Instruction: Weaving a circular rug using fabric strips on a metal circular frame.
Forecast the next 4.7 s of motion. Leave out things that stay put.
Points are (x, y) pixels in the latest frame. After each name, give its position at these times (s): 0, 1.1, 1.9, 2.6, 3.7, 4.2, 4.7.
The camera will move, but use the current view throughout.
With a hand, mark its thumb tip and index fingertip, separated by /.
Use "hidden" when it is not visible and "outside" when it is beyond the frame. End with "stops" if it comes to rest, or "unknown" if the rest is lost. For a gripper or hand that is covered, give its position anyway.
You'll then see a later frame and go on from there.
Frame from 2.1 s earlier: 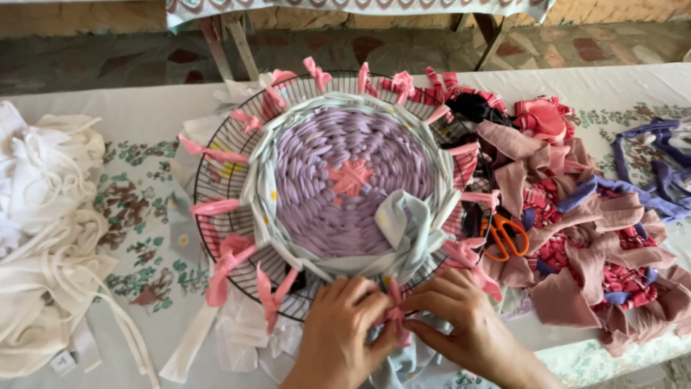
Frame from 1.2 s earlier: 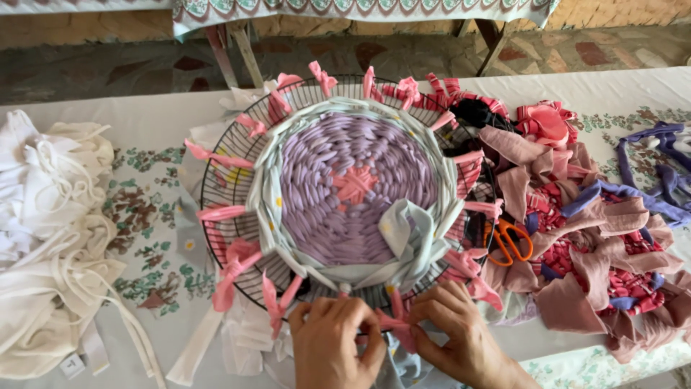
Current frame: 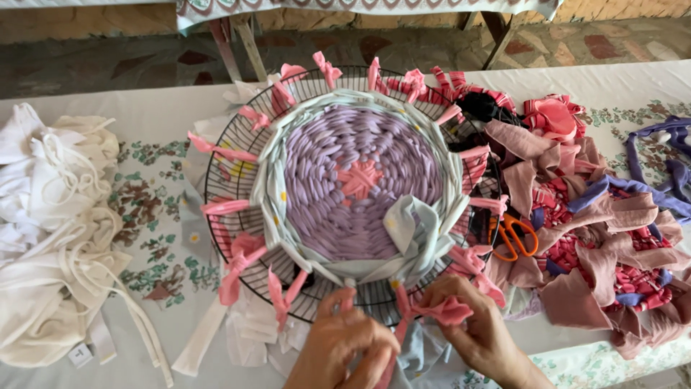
pink fabric strip: (416, 311) (400, 316) (388, 311) (393, 318) (432, 309) (409, 243) (372, 231)
pale blue daisy-print fabric strip: (411, 225) (411, 225) (411, 225) (408, 220) (339, 268) (343, 275) (336, 276)
left hand: (387, 352)/(389, 356) (387, 295)/(397, 286) (387, 294)/(393, 273) (391, 305)/(395, 285) (393, 277)/(385, 258) (393, 278)/(389, 270) (384, 268)/(380, 260)
right hand: (438, 323)/(430, 306) (408, 335)/(404, 322) (401, 323)/(408, 321) (420, 243)/(426, 242) (356, 268)/(343, 243) (405, 234)/(390, 207) (397, 273)/(394, 263)

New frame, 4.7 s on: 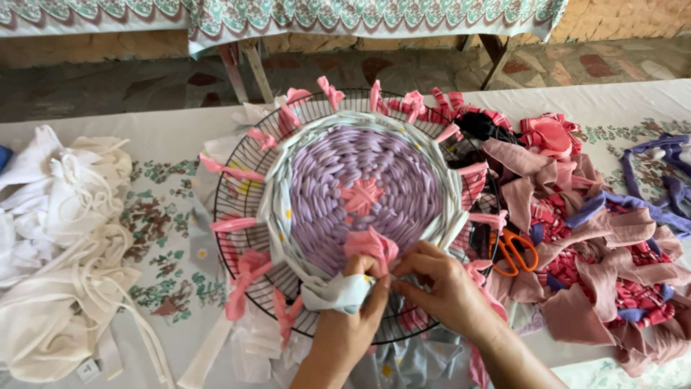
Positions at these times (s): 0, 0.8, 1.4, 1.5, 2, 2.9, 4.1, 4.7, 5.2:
pink fabric strip: (373, 247) (373, 251) (390, 251) (397, 257) (400, 261) (398, 278) (416, 312) (416, 308) (423, 303)
pale blue daisy-print fabric strip: (338, 292) (354, 276) (354, 270) (356, 272) (358, 274) (356, 273) (340, 250) (344, 262) (310, 272)
left hand: (385, 283)/(381, 276) (392, 293)/(387, 279) (391, 293)/(384, 279) (392, 294)/(387, 281) (391, 291)/(389, 279) (390, 290)/(385, 276) (365, 260)/(364, 257) (386, 305)/(382, 283) (398, 289)/(403, 277)
right hand: (398, 288)/(394, 279) (404, 281)/(398, 271) (401, 297)/(404, 289) (407, 300)/(412, 296) (403, 292)/(408, 297) (400, 295)/(409, 308) (426, 332)/(437, 339) (418, 316)/(439, 321) (423, 309)/(453, 333)

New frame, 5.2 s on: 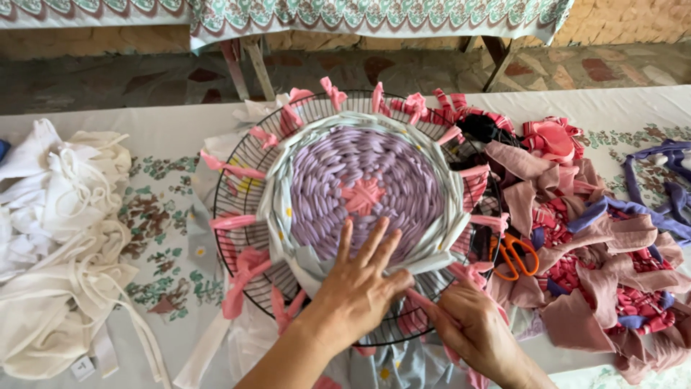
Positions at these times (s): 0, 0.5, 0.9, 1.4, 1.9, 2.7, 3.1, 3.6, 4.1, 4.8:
pink fabric strip: (422, 304) (419, 317) (417, 313) (422, 313) (414, 308) (423, 310) (435, 342) (417, 304) (446, 290) (504, 291)
pale blue daisy-print fabric strip: (313, 270) (313, 270) (313, 270) (313, 270) (313, 270) (313, 270) (381, 280) (390, 288) (317, 281) (306, 278)
left hand: (397, 289)/(403, 278) (410, 296)/(408, 290) (402, 284)/(387, 283) (390, 306)/(415, 293) (381, 286)/(385, 290) (376, 283)/(381, 245) (380, 295)/(390, 267) (391, 301)/(396, 269) (391, 299)/(393, 287) (281, 282)/(288, 258)
right hand: (422, 310)/(452, 334) (416, 315)/(446, 335) (426, 325)/(451, 338) (424, 320)/(445, 333) (427, 323)/(447, 336) (417, 302)/(419, 285) (405, 298)/(415, 300) (406, 318)/(410, 301) (463, 289)/(451, 265) (460, 318)/(459, 306)

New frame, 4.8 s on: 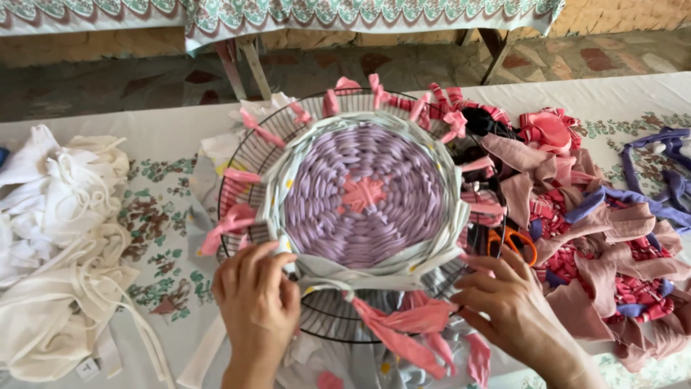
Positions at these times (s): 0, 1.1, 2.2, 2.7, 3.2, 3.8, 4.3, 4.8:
round wire frame with woven rug: (362, 210) (359, 211) (374, 216) (368, 216) stops
pale blue daisy-print fabric strip: (308, 279) (308, 279) (308, 279) (395, 291) (426, 269) (412, 297) (422, 298) (421, 296)
pink fabric strip: hidden hidden (391, 338) (391, 338) (400, 339) (398, 345) (406, 340) (403, 320)
left hand: (283, 280)/(289, 256) (408, 317)/(417, 305) (370, 332)/(366, 301) (395, 308)/(394, 288) (390, 335)/(400, 335) (394, 332)/(393, 336) (398, 335)/(407, 319) (401, 342)/(404, 331)
right hand: (461, 313)/(460, 302) (438, 312)/(441, 308) (453, 276)/(457, 273) (401, 329)/(396, 265) (439, 307)/(424, 306) (411, 357)/(416, 349) (417, 348)/(419, 335) (421, 349)/(420, 336)

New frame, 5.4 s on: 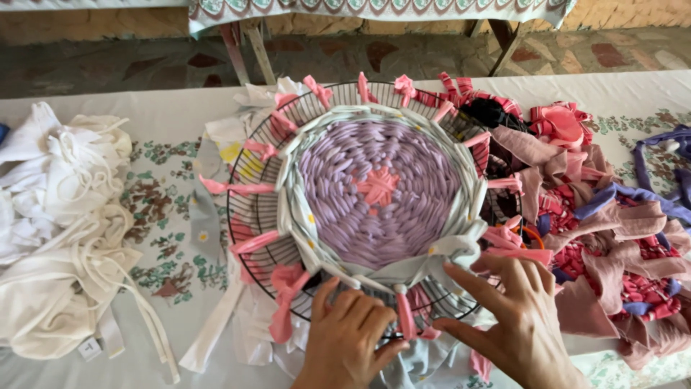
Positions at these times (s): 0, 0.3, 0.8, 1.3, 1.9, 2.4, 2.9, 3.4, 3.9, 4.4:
pink fabric strip: (406, 317) (407, 317) (408, 315) (411, 313) (410, 305) (419, 294) (419, 296) (418, 300) (419, 299) (412, 298)
left hand: (406, 341)/(389, 318) (401, 339)/(399, 317) (400, 332)/(403, 320) (403, 329)/(400, 318) (399, 319)/(397, 300) (422, 309)/(423, 296) (412, 309)/(409, 307) (411, 312)/(409, 310) (410, 314)/(416, 307) (396, 334)/(413, 319)
right hand: (436, 326)/(448, 268) (417, 353)/(439, 327) (425, 339)/(419, 329) (418, 324)/(424, 324) (427, 315)/(430, 304) (429, 306)/(439, 302) (406, 329)/(422, 318) (412, 334)/(415, 319) (414, 328)/(415, 318) (416, 329)/(417, 312)

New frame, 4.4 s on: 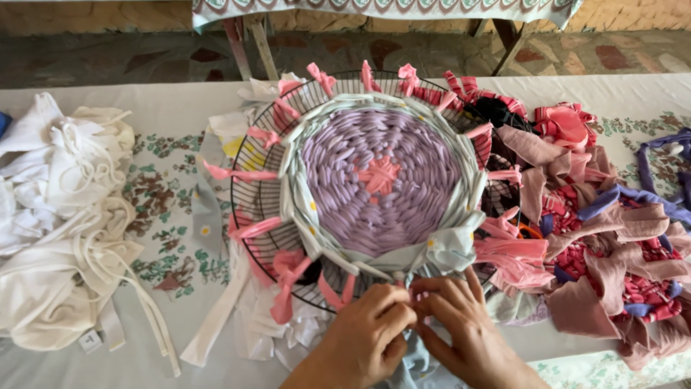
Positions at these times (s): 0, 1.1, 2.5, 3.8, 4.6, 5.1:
pink fabric strip: (415, 298) (426, 297) (411, 310) (387, 245) (404, 324) (446, 323)
left hand: (398, 334)/(416, 319) (409, 309)/(414, 308) (396, 300)/(407, 291) (398, 271)/(405, 256) (376, 280)/(384, 261) (391, 266)/(407, 263)
right hand: (418, 329)/(419, 312) (442, 306)/(440, 299) (435, 312)/(435, 303) (432, 319)/(428, 309) (403, 290)/(385, 281) (428, 312)/(417, 297)

